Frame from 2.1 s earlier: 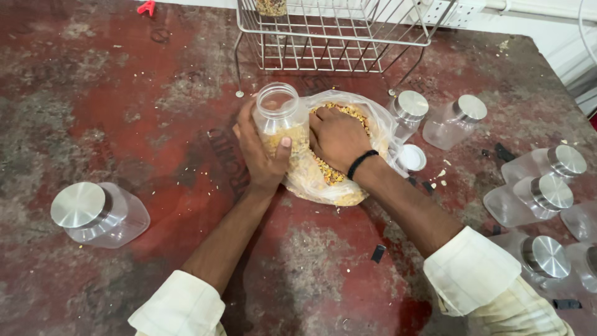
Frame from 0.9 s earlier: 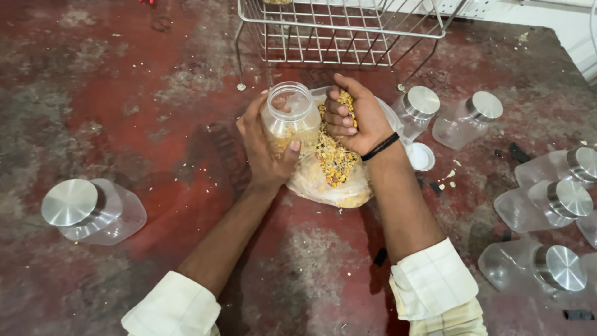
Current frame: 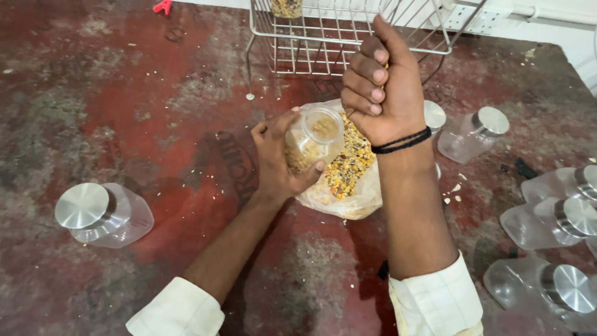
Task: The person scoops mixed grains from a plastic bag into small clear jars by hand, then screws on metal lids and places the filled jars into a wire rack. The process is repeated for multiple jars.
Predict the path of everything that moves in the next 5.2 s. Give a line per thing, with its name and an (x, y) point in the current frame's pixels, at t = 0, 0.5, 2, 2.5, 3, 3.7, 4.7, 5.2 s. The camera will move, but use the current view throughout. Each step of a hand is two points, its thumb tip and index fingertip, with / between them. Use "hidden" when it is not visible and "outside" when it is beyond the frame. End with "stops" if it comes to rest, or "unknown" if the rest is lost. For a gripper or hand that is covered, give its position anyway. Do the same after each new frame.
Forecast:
open clear plastic jar with grains: (313, 139) (320, 142) (319, 141) (319, 141) (319, 142) (303, 135) (294, 128) (301, 132)
left hand: (324, 163)/(295, 114) (329, 169)/(303, 116) (330, 168)/(302, 116) (329, 169)/(302, 115) (329, 167)/(302, 114) (311, 155)/(278, 106) (304, 144)/(266, 105) (312, 152)/(276, 107)
right hand: (379, 21)/(388, 61) (364, 27)/(366, 63) (353, 31)/(352, 64) (352, 33)/(352, 66) (335, 47)/(346, 78) (332, 119)/(335, 120) (319, 156)/(322, 140) (329, 136)/(333, 129)

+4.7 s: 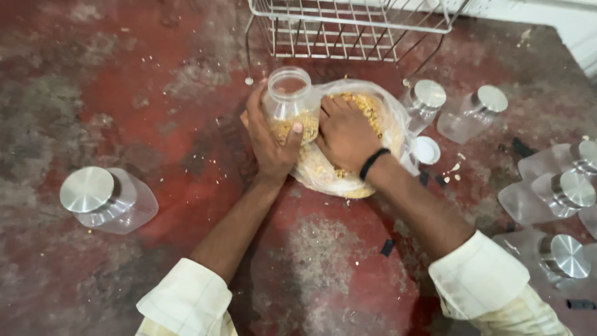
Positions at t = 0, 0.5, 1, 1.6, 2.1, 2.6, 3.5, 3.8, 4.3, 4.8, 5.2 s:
open clear plastic jar with grains: (291, 106) (298, 110) (303, 114) (319, 125) (319, 121) (318, 120) (309, 116) (308, 114) (308, 116) (298, 110) (300, 111)
left hand: (302, 123)/(263, 84) (310, 130)/(273, 86) (315, 136)/(280, 89) (328, 148)/(300, 98) (327, 148)/(300, 97) (327, 146)/(299, 95) (318, 138)/(288, 90) (316, 136)/(285, 88) (317, 137)/(285, 89) (307, 129)/(271, 87) (307, 129)/(270, 87)
right hand: (316, 136)/(319, 120) (326, 116)/(329, 110) (332, 65)/(343, 86) (365, 4)/(373, 37) (357, 6)/(359, 41) (345, 11)/(352, 51) (337, 71)/(331, 83) (355, 120)/(342, 95) (347, 120)/(335, 97) (317, 117)/(315, 99) (329, 113)/(326, 105)

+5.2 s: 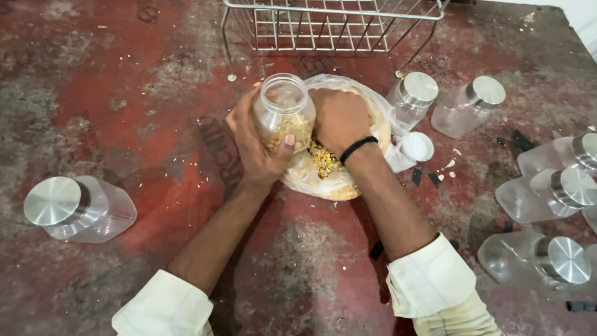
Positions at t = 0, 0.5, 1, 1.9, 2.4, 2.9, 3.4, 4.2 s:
open clear plastic jar with grains: (285, 114) (289, 116) (295, 123) (303, 125) stops
left hand: (293, 133)/(253, 89) (301, 140)/(263, 91) (307, 146)/(274, 96) (312, 153)/(282, 99) stops
right hand: (318, 115)/(316, 106) (341, 63)/(345, 84) (364, 18)/(380, 51) (343, 2)/(356, 40) (337, 6)/(346, 43) (329, 8)/(341, 44) (324, 9)/(343, 48) (317, 11)/(331, 48)

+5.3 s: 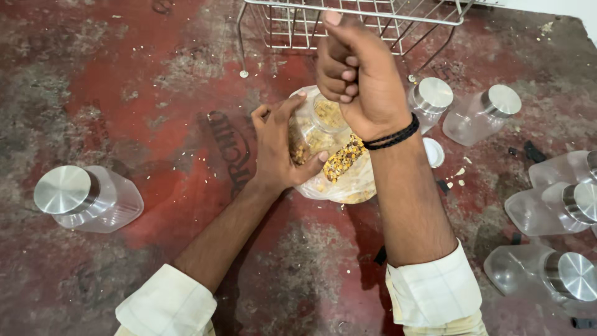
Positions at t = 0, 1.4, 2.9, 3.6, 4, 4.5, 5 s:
open clear plastic jar with grains: (319, 127) (300, 113) (311, 121) (315, 127) (321, 128) stops
left hand: (327, 155)/(299, 99) (311, 133)/(271, 88) (324, 146)/(290, 91) (326, 152)/(295, 98) (328, 156)/(302, 100) stops
right hand: (337, 19)/(362, 62) (331, 128)/(336, 118) (359, 53)/(371, 80) (379, 3)/(395, 48) outside/(383, 43) (370, 2)/(377, 44) outside/(374, 46)

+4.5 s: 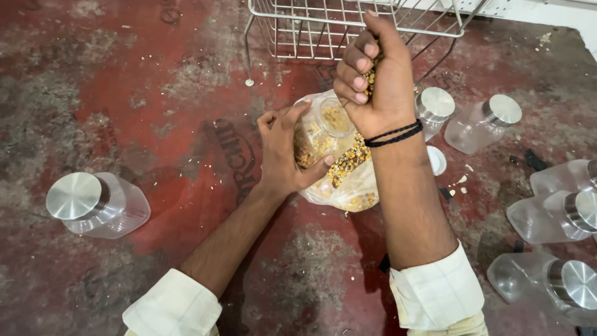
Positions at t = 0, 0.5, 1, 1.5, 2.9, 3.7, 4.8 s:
open clear plastic jar with grains: (324, 133) (324, 132) (324, 132) (323, 132) (324, 130) (324, 129) (307, 121)
left hand: (333, 159)/(306, 105) (332, 159)/(306, 104) (332, 159)/(305, 102) (333, 158)/(305, 103) (332, 158)/(305, 103) (332, 158)/(304, 104) (312, 139)/(279, 93)
right hand: (372, 14)/(379, 54) (371, 12)/(376, 55) (368, 14)/(375, 55) (368, 13)/(372, 58) (364, 15)/(369, 56) (359, 17)/(362, 55) (353, 63)/(356, 81)

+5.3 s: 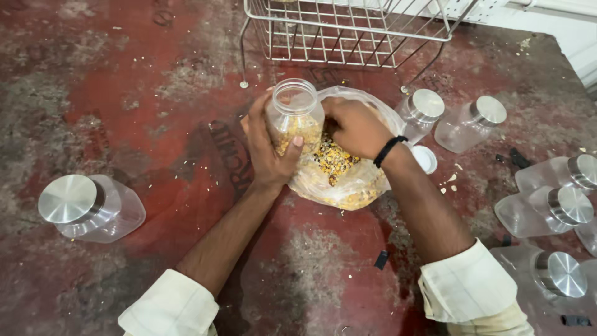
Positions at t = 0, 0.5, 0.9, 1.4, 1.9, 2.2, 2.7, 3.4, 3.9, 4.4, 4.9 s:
open clear plastic jar with grains: (296, 119) (286, 111) (287, 108) (286, 108) (286, 111) (291, 114) (295, 116) (305, 119) (312, 121) (315, 125) (318, 126)
left hand: (302, 135)/(268, 93) (291, 123)/(254, 87) (292, 123)/(257, 85) (290, 124)/(257, 87) (290, 124)/(257, 87) (296, 129)/(262, 89) (301, 131)/(268, 89) (314, 142)/(283, 92) (323, 151)/(291, 94) (325, 153)/(296, 97) (326, 154)/(298, 100)
right hand: (333, 125)/(318, 113) (318, 124)/(316, 114) (316, 124)/(318, 120) (317, 122)/(318, 122) (315, 119)/(320, 121) (317, 110)/(324, 120) (352, 62)/(361, 83) (371, 13)/(388, 50) outside/(368, 34) outside/(355, 38) (333, 8)/(346, 46)

